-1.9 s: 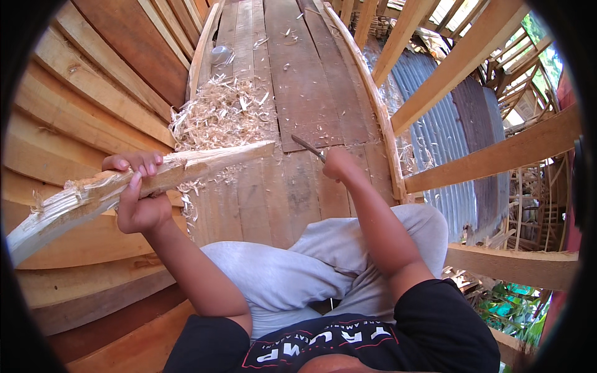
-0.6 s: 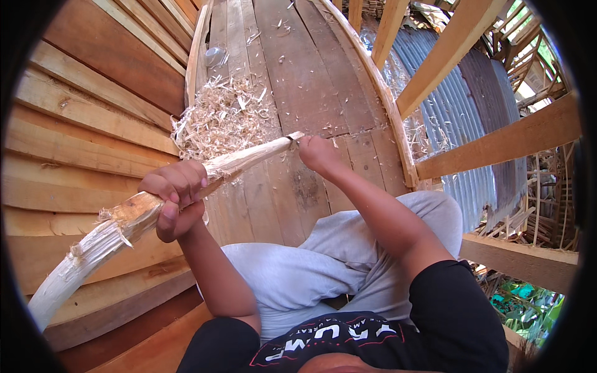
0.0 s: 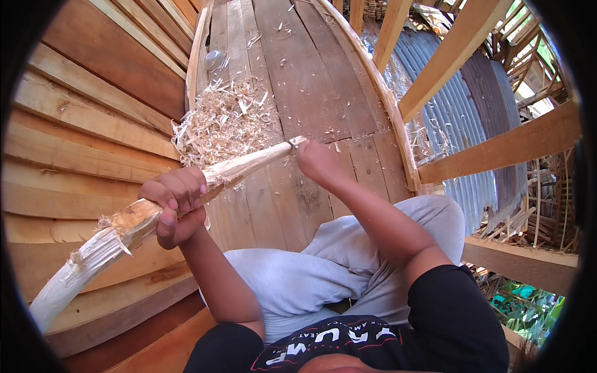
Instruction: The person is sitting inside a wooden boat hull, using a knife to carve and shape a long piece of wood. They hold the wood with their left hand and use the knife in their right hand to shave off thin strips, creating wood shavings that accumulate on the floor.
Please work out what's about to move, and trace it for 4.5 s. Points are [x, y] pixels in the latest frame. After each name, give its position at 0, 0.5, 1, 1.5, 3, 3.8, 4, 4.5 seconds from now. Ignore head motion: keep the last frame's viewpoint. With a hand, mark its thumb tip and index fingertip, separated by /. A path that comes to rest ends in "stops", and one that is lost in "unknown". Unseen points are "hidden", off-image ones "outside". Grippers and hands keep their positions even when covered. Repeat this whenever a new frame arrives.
long pale wooden stick: [142, 216] [127, 205] [133, 205] [132, 203] [135, 212] [135, 212] [131, 209] [131, 206]
carving knife: [291, 144] [288, 137] [296, 138] [296, 136] [271, 148] [275, 146] [291, 139] [294, 137]
left hand: [170, 216]/[168, 205] [145, 199]/[149, 194] [156, 201]/[158, 196] [154, 200]/[156, 195] [156, 207]/[156, 201] [154, 208]/[155, 202] [151, 207]/[153, 199] [151, 200]/[152, 195]
right hand: [304, 142]/[306, 156] [304, 138]/[306, 153] [310, 136]/[312, 153] [310, 133]/[312, 150] [298, 140]/[302, 156] [287, 148]/[298, 161] [296, 141]/[305, 155] [295, 143]/[303, 156]

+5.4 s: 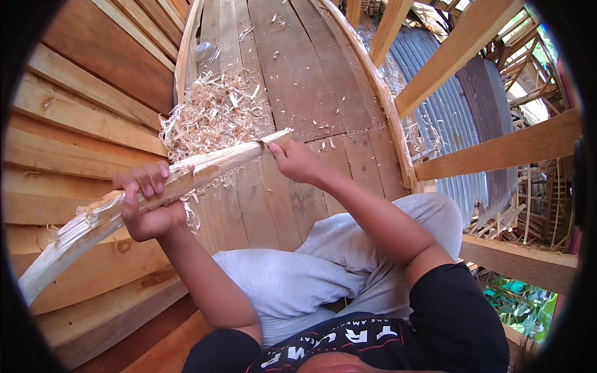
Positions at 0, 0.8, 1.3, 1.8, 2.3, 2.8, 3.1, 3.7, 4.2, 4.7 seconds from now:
long pale wooden stick: [112, 207] [122, 217] [125, 221] [122, 218] [124, 222] [133, 208] [143, 218] [129, 204] [133, 180] [140, 193]
carving knife: [261, 142] [319, 108] [303, 123] [304, 125] [295, 107] [290, 127] [280, 128] [268, 129] [285, 117] [278, 129]
left hand: [128, 193]/[134, 192] [144, 215]/[145, 208] [150, 220]/[150, 210] [146, 217]/[150, 210] [152, 220]/[153, 212] [162, 198]/[160, 191] [180, 215]/[174, 203] [158, 196]/[155, 189] [167, 166]/[158, 137] [175, 164]/[173, 170]
right hand: [281, 142]/[292, 159] [328, 116]/[336, 124] [311, 122]/[314, 141] [308, 125]/[319, 140] [301, 113]/[306, 124] [299, 124]/[306, 146] [298, 130]/[302, 144] [286, 129]/[287, 146] [292, 128]/[298, 130] [295, 131]/[298, 147]

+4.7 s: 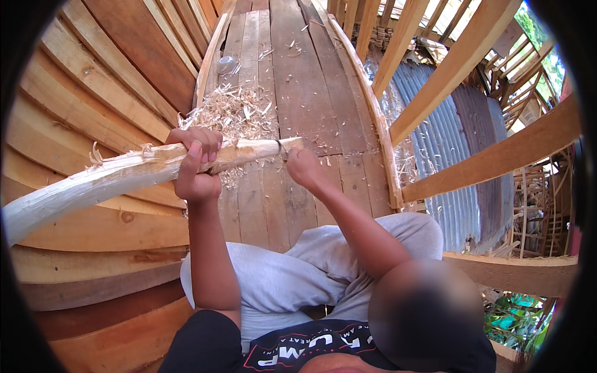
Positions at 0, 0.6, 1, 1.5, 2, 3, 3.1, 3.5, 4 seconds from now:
long pale wooden stick: [162, 162] [153, 168] [163, 168] [163, 170] [165, 166] [158, 172] [148, 174] [150, 170] [142, 173]
carving knife: [279, 144] [268, 147] [282, 146] [258, 150] [292, 146] [254, 151] [249, 152] [261, 152] [258, 150]
left hand: [197, 145]/[192, 151] [184, 157]/[177, 156] [200, 162]/[190, 160] [193, 164]/[183, 159] [196, 158]/[184, 152] [182, 158]/[174, 160] [174, 158]/[167, 161] [179, 153]/[170, 156] [168, 156]/[160, 158]
right hand: [293, 147]/[294, 163] [285, 149]/[287, 164] [290, 149]/[293, 160] [277, 150]/[278, 164] [300, 150]/[302, 165] [269, 149]/[270, 170] [265, 148]/[268, 167] [278, 151]/[278, 168] [277, 151]/[278, 168]

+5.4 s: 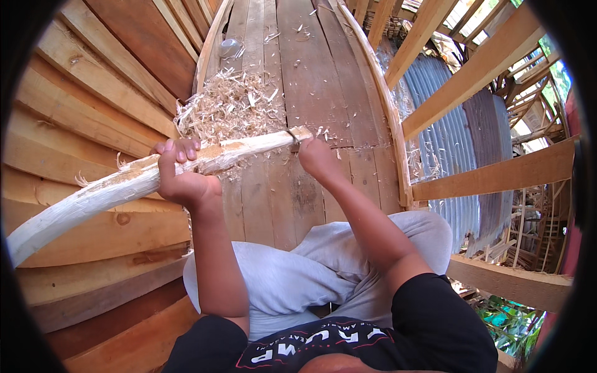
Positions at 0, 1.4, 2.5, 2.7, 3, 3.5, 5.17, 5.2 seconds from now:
long pale wooden stick: [147, 173] [138, 176] [165, 177] [159, 177] [150, 176] [146, 183] [152, 181] [154, 181]
carving knife: [293, 137] [255, 148] [278, 139] [269, 140] [266, 140] [250, 149] stops
left hand: [170, 146]/[166, 152] [156, 143]/[163, 161] [197, 153]/[181, 149] [190, 155]/[175, 151] [179, 151]/[168, 151] [183, 157]/[169, 157] stops
right hand: [306, 138]/[306, 153] [277, 145]/[280, 167] [296, 137]/[296, 155] [285, 136]/[284, 155] [287, 138]/[287, 154] [272, 143]/[276, 165] [274, 144]/[277, 164] [267, 147]/[272, 167]

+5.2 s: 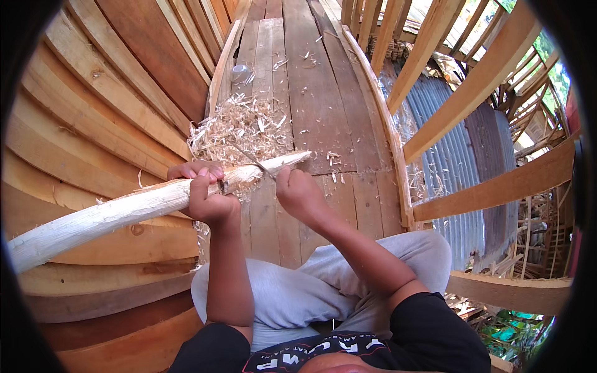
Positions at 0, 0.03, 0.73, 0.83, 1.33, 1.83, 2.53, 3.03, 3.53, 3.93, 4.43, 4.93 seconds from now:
long pale wooden stick: [173, 194] [175, 194] [178, 191] [173, 194] [188, 194] [175, 191] [190, 196] [188, 197] [198, 178] [174, 185] [174, 191] [187, 193]
carving knife: [264, 169] [260, 169] [289, 157] [266, 166] [304, 155] [293, 155] [280, 161] [312, 155] [281, 157] [304, 151] [282, 160] [296, 159]
left hand: [205, 172]/[191, 171] [203, 174]/[189, 173] [207, 168]/[193, 167] [203, 173]/[188, 172] [218, 172]/[204, 170] [204, 170]/[190, 168] [223, 179]/[204, 173] [230, 194]/[211, 184] [229, 190]/[215, 140] [192, 180]/[197, 163] [198, 184]/[201, 176] [219, 186]/[221, 182]
right hand: [286, 167]/[288, 186] [279, 169]/[283, 189] [303, 158]/[302, 178] [287, 167]/[290, 188] [317, 157]/[314, 173] [311, 155]/[311, 171] [300, 160]/[301, 175] [317, 166]/[321, 175] [298, 154]/[297, 172] [312, 155]/[311, 177] [301, 161]/[302, 179] [313, 155]/[311, 171]

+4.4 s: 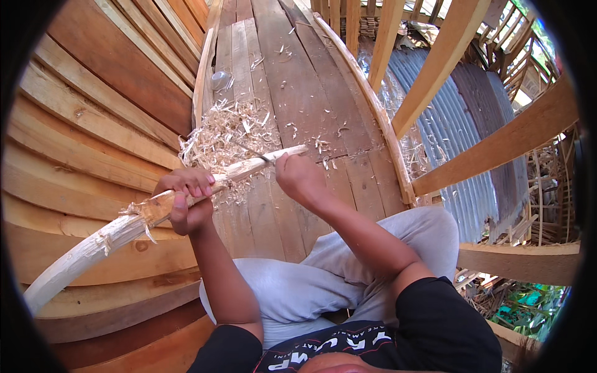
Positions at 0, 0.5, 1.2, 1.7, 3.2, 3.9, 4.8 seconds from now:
long pale wooden stick: [159, 206] [168, 205] [172, 201] [172, 198] [168, 238] [174, 244] [158, 231]
carving knife: [265, 159] [280, 154] [300, 149] [295, 157] [260, 174] [270, 172] [277, 168]
left hand: [178, 195]/[181, 188] [195, 194]/[198, 190] [225, 187]/[220, 182] [226, 185]/[221, 180] [192, 223]/[189, 213] [198, 234]/[194, 220] [172, 196]/[164, 204]
right hand: [283, 156]/[289, 173] [295, 147]/[298, 163] [311, 147]/[313, 155] [298, 172]/[301, 176] [277, 168]/[284, 181] [288, 166]/[294, 177] [294, 162]/[296, 177]

